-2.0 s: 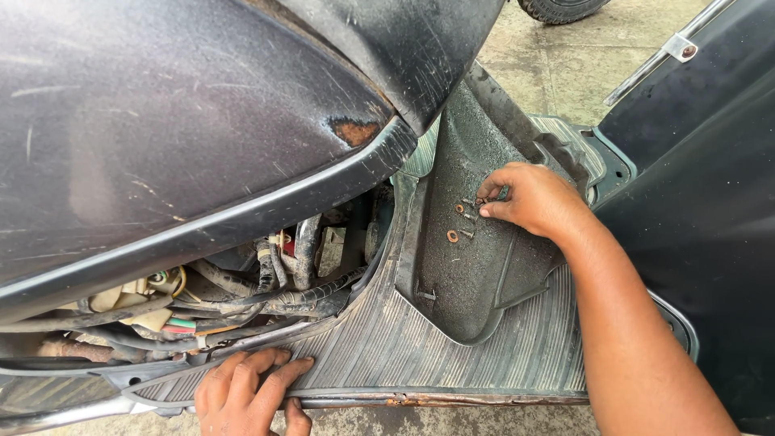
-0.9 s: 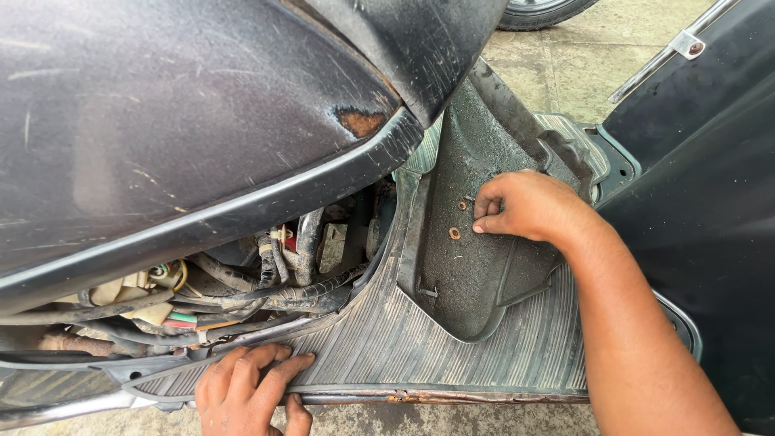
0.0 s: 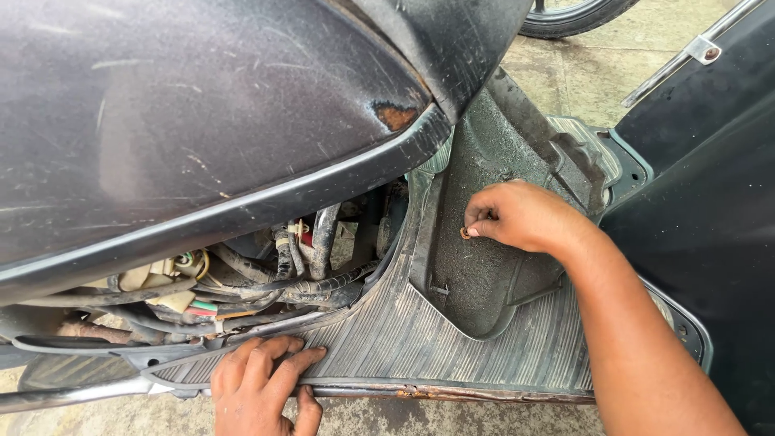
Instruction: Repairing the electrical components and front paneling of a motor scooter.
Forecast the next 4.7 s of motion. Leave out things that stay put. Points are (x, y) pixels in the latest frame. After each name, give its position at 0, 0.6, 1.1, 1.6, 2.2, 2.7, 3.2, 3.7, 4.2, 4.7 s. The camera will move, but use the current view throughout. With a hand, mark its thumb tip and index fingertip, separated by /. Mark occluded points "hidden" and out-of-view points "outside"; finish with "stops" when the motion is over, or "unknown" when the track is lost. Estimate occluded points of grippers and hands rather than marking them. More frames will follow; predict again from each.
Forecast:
rusty washer: (465, 233) (468, 238) (515, 184) (505, 244) stops
left hand: (304, 395)/(315, 357) (305, 394)/(316, 353) (309, 395)/(318, 355) (301, 392)/(311, 353) (325, 401)/(332, 366) (328, 402)/(334, 370) (338, 403)/(339, 370) (348, 406)/(337, 375) (302, 386)/(284, 347) (147, 317)/(124, 285)
right hand: (470, 232)/(472, 225) (470, 245)/(474, 233) (527, 190)/(512, 172) (525, 182)/(517, 169) (469, 215)/(487, 206) (383, 282)/(366, 239) (340, 349)/(312, 267) (307, 390)/(291, 283) (312, 367)/(296, 284) (333, 350)/(333, 281)

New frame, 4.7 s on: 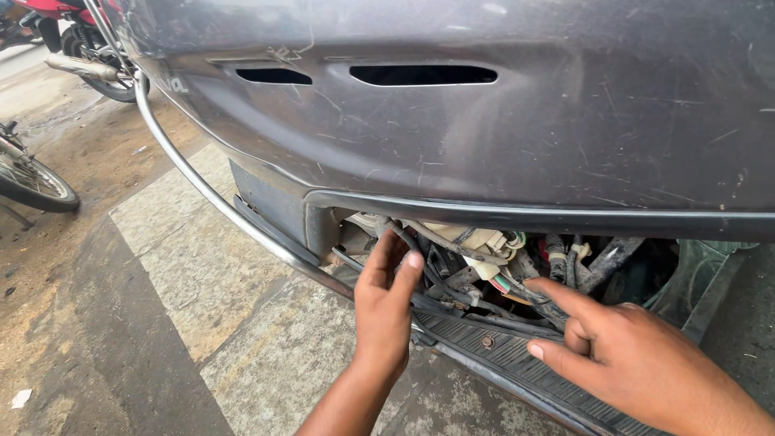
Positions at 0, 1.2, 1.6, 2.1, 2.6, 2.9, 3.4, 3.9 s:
left hand: (409, 257)/(391, 229) (452, 271)/(414, 258) (454, 271)/(414, 258) (456, 271)/(416, 258) (459, 274)/(417, 267) (461, 272)/(417, 263) (470, 349)/(413, 233) (459, 367)/(411, 239)
right hand: (539, 354)/(546, 295) (524, 343)/(541, 275) (520, 349)/(542, 273) (510, 355)/(540, 270) (505, 364)/(541, 271) (507, 364)/(541, 270) (509, 369)/(528, 343) (493, 368)/(498, 339)

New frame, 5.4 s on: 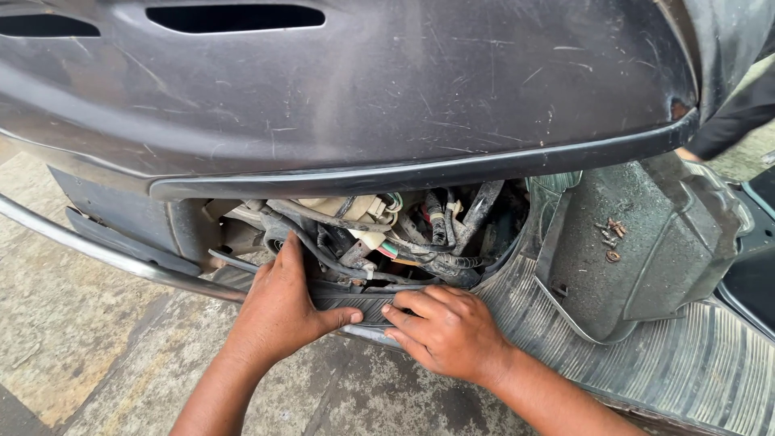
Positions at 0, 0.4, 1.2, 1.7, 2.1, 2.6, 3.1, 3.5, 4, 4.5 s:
right hand: (389, 335)/(391, 313) (395, 325)/(398, 305) (396, 328)/(399, 302) (396, 329)/(396, 299) (394, 331)/(393, 299) (394, 331)/(397, 295) (393, 332)/(398, 294) (397, 332)/(400, 292) (394, 333)/(396, 299) (385, 327)/(387, 299)

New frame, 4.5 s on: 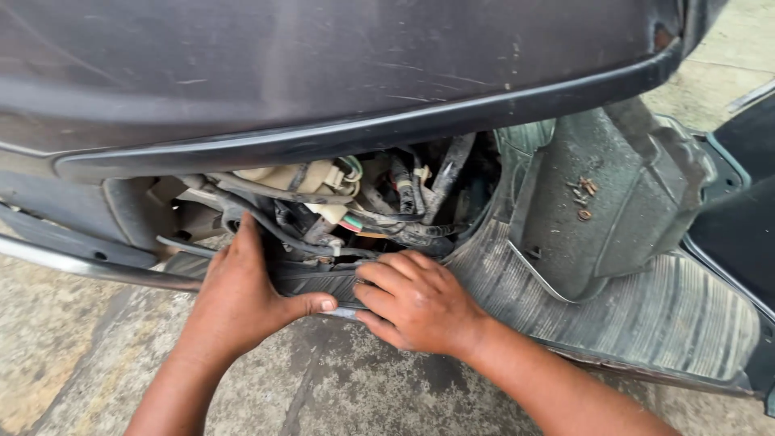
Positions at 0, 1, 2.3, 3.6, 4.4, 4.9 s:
white connector with coloured wires: (331, 213) (331, 213) (310, 221) (327, 229) (315, 242) (308, 251)
left hand: (334, 313)/(246, 210) (336, 287)/(248, 198) (322, 240)/(295, 224) (304, 240)/(327, 236) (290, 237)/(306, 229) (300, 249)/(318, 257)
right hand: (359, 316)/(360, 287) (364, 306)/(363, 272) (347, 258)/(349, 226) (359, 264)/(352, 232) (354, 284)/(346, 236) (360, 287)/(351, 242)

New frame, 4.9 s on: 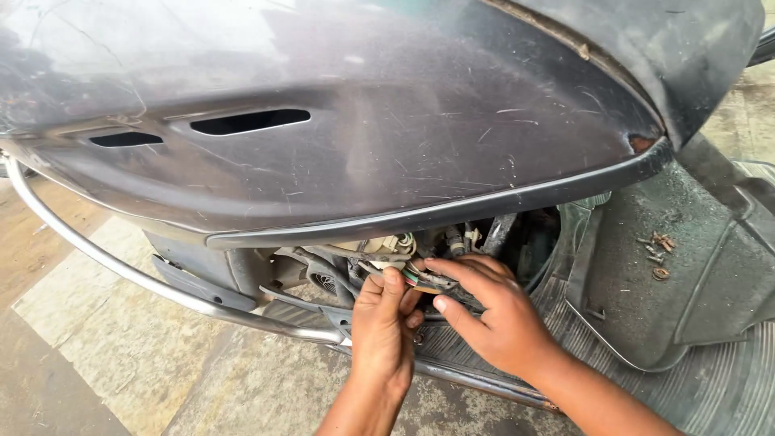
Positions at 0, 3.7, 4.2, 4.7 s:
white connector with coloured wires: (395, 266) hidden (512, 288) (507, 300)
right hand: (437, 301)/(430, 262) outside unknown

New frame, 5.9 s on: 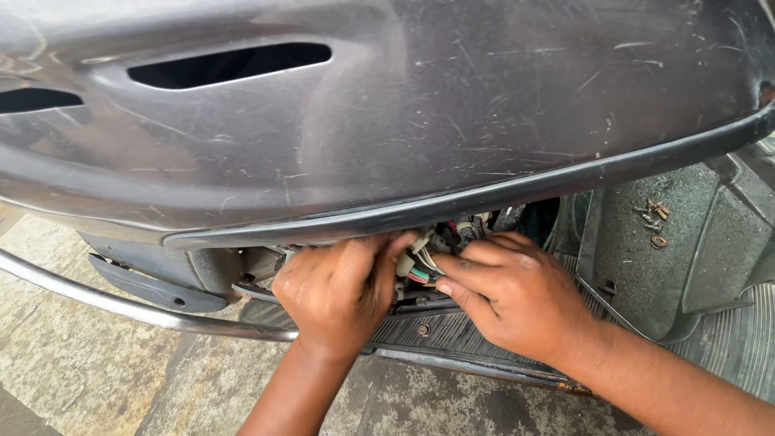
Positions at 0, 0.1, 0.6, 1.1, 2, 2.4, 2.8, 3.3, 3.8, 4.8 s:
left hand: (412, 232)/(387, 236) (404, 222)/(380, 227) (388, 228)/(369, 237) (398, 253)/(382, 241) (409, 290)/(395, 273) (350, 273)/(354, 298) (368, 289)/(361, 308) (500, 224)/(488, 217) (459, 177)/(453, 164) (493, 146)/(473, 141)
right hand: (440, 288)/(433, 260) (437, 288)/(431, 258) (437, 281)/(430, 260) (437, 282)/(433, 255) (440, 293)/(433, 255) (437, 294)/(428, 258) (422, 298)/(414, 259) (499, 293)/(495, 267) (541, 276)/(526, 252) (530, 171)/(501, 171)

